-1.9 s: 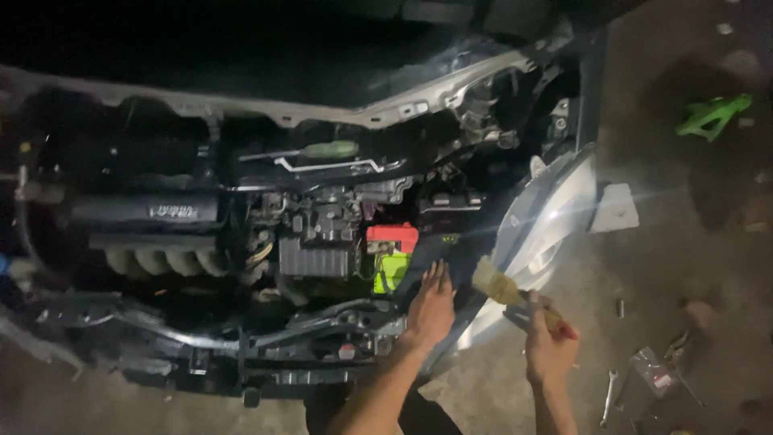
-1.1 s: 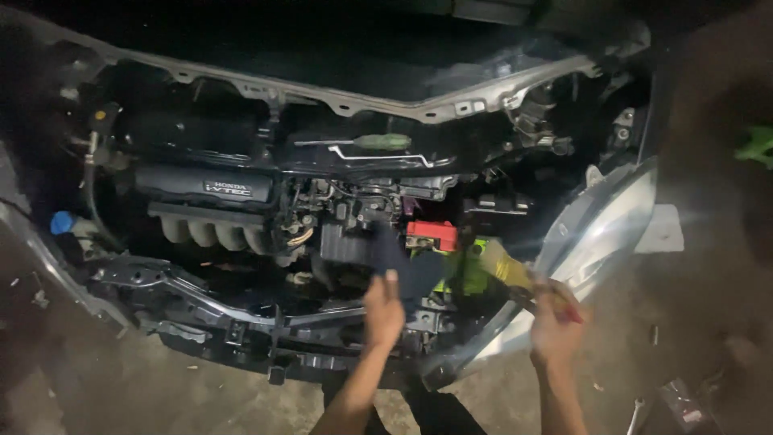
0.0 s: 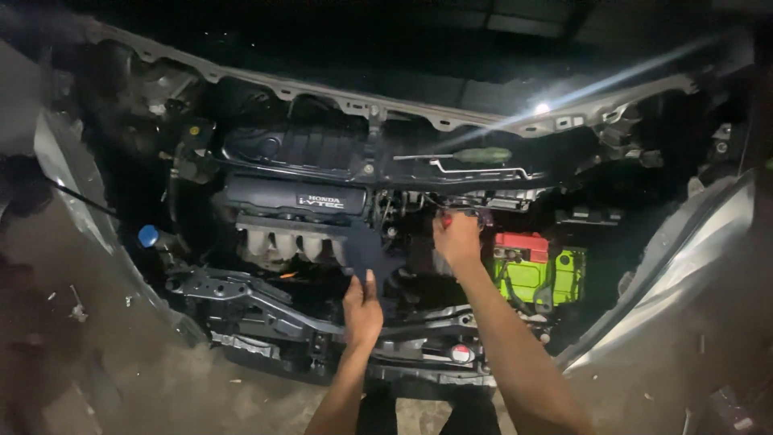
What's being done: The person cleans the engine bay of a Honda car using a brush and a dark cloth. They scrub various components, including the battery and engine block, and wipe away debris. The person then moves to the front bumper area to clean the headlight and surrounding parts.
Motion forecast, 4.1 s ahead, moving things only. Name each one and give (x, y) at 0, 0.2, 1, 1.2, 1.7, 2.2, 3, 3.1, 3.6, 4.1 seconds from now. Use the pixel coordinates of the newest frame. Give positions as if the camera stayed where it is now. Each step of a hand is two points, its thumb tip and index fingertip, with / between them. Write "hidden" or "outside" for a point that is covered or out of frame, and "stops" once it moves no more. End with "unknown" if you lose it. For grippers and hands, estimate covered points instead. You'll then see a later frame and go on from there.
yellow paintbrush with red handle tip: (444, 219) (455, 216) (436, 277) (429, 245) (450, 264) (472, 294) (424, 284) (425, 268) (432, 237) (426, 283)
dark navy cloth: (366, 254) (364, 252) (369, 236) (363, 240) (364, 247) (378, 241) (370, 244) (369, 246) (372, 249) (364, 249)
left hand: (371, 274)/(361, 273) (365, 274)/(360, 269) (371, 251)/(360, 255) (365, 259)/(356, 260) (366, 264)/(357, 265) (377, 263)/(370, 262) (371, 263)/(362, 264) (369, 263)/(363, 265) (373, 268)/(364, 271) (364, 270)/(351, 272)
right hand: (439, 220)/(442, 227) (442, 226)/(450, 228) (423, 295)/(429, 293) (426, 251)/(425, 254) (443, 274)/(456, 265) (470, 303)/(473, 296) (413, 290)/(415, 283) (418, 269)/(418, 275) (426, 249)/(427, 241) (421, 287)/(418, 298)

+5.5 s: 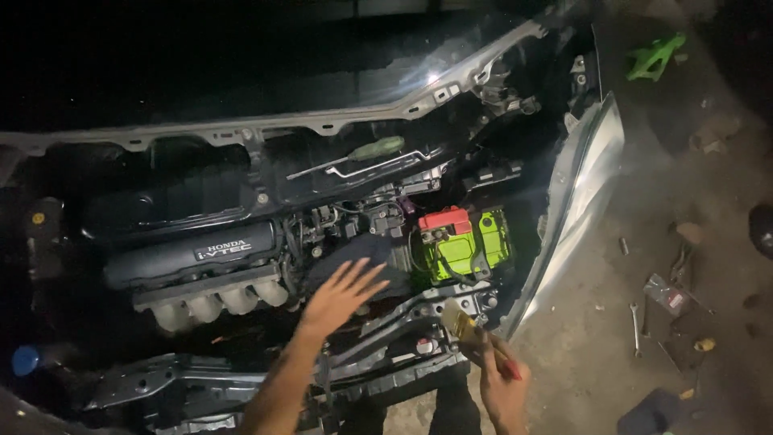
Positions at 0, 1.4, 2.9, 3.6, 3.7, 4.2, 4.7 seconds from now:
yellow paintbrush with red handle tip: (478, 340) (488, 303) (497, 342) (492, 334) (495, 338) (500, 307) (465, 321)
dark navy cloth: (360, 262) (382, 336) (374, 338) (381, 333) (382, 331) (383, 334) (391, 319)
left hand: (347, 298)/(386, 280) (379, 361)/(387, 329) (389, 366)/(378, 324) (387, 351)/(379, 318) (385, 351)/(379, 318) (391, 352)/(384, 319) (386, 344)/(377, 329)
right hand: (482, 333)/(473, 335) (500, 296)/(495, 300) (511, 346)/(513, 348) (493, 340)/(489, 347) (503, 346)/(502, 344) (493, 335)/(496, 328) (467, 335)/(469, 327)

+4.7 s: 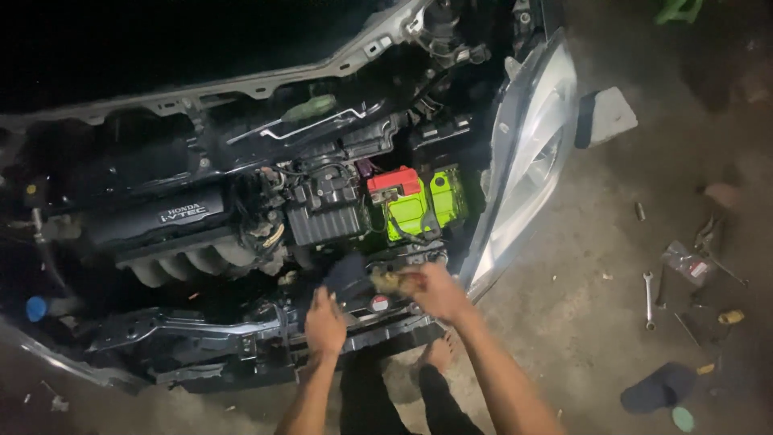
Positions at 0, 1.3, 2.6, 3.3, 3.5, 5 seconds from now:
yellow paintbrush with red handle tip: (396, 280) (510, 315) (517, 323) (534, 323) (527, 321) (455, 306)
dark navy cloth: (339, 282) (411, 249) (384, 252) (384, 253) (419, 293) (367, 279)
left hand: (332, 304)/(326, 290) (442, 263)/(437, 252) (417, 272)/(412, 257) (415, 280)/(408, 263) (421, 308)/(441, 294) (377, 285)/(365, 266)
right hand: (395, 292)/(403, 286) (509, 308)/(501, 309) (520, 319)/(511, 319) (539, 318)/(540, 334) (538, 326)/(535, 330) (454, 309)/(443, 319)

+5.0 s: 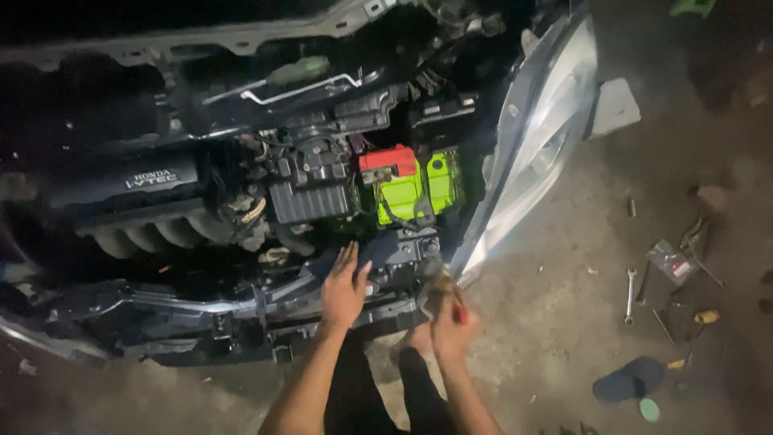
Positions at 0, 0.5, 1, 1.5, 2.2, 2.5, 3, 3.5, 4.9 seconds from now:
yellow paintbrush with red handle tip: (449, 292) (400, 283) (360, 302) (394, 293) (381, 265) (325, 258) (312, 286) (409, 327) (358, 310)
dark navy cloth: (358, 259) (357, 238) (342, 238) (345, 239) (300, 249) (281, 256) (267, 253) (322, 274) (341, 260)
left hand: (368, 266)/(356, 245) (350, 251)/(353, 249) (333, 249)/(332, 249) (333, 248)/(326, 253) (288, 254)/(292, 259) (264, 267)/(262, 274) (260, 270)/(262, 274) (315, 293)/(320, 264) (333, 276)/(341, 256)
right hand: (448, 295)/(436, 306) (398, 302)/(395, 292) (351, 331)/(351, 315) (398, 297)/(394, 299) (369, 292)/(377, 289) (325, 264)/(330, 275) (305, 295)/(309, 290) (408, 319)/(414, 324) (349, 313)/(354, 301)

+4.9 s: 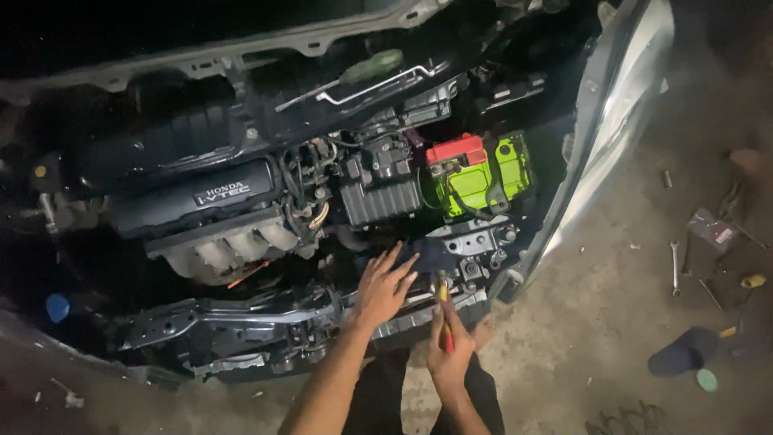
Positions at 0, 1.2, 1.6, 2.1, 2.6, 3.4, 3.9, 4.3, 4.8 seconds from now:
yellow paintbrush with red handle tip: (444, 307) (498, 361) (504, 370) (506, 370) (453, 302) (477, 298) (458, 283) (486, 291) (496, 294)
dark navy cloth: (418, 259) (398, 277) (406, 278) (401, 268) (385, 281) (384, 286) (385, 281) stops
left hand: (413, 276)/(417, 255) (394, 302)/(420, 274) (412, 299)/(428, 268) (405, 302)/(420, 273) (395, 308)/(396, 289) stops
right hand: (438, 311)/(438, 298) (501, 361)/(491, 357) (507, 367)/(497, 366) (510, 369)/(502, 366) (447, 307)/(452, 296) (477, 299)/(474, 292) (458, 284)/(468, 282) (487, 290)/(481, 285) (490, 306)/(492, 286)

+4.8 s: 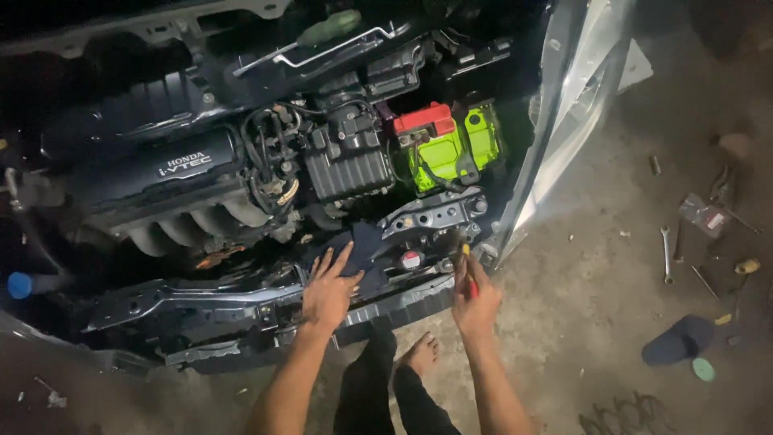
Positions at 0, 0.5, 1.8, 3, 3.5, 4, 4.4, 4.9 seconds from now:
yellow paintbrush with red handle tip: (467, 263) (461, 255) (461, 260) (357, 303) (340, 315) (394, 285) (362, 303) (366, 311)
dark navy cloth: (356, 254) (386, 237) (331, 280) (286, 259) (294, 258) (289, 259) stops
left hand: (368, 285)/(365, 271) (381, 271)/(383, 253) (325, 306)/(333, 293) (277, 283)/(285, 270) (277, 286)/(285, 266) (281, 277)/(285, 268) stops
right hand: (461, 276)/(463, 256) (450, 278)/(458, 283) (464, 267)/(455, 265) (361, 326)/(357, 327) (348, 327)/(336, 313) (392, 309)/(393, 296) (362, 318)/(357, 313) (378, 317)/(374, 309)

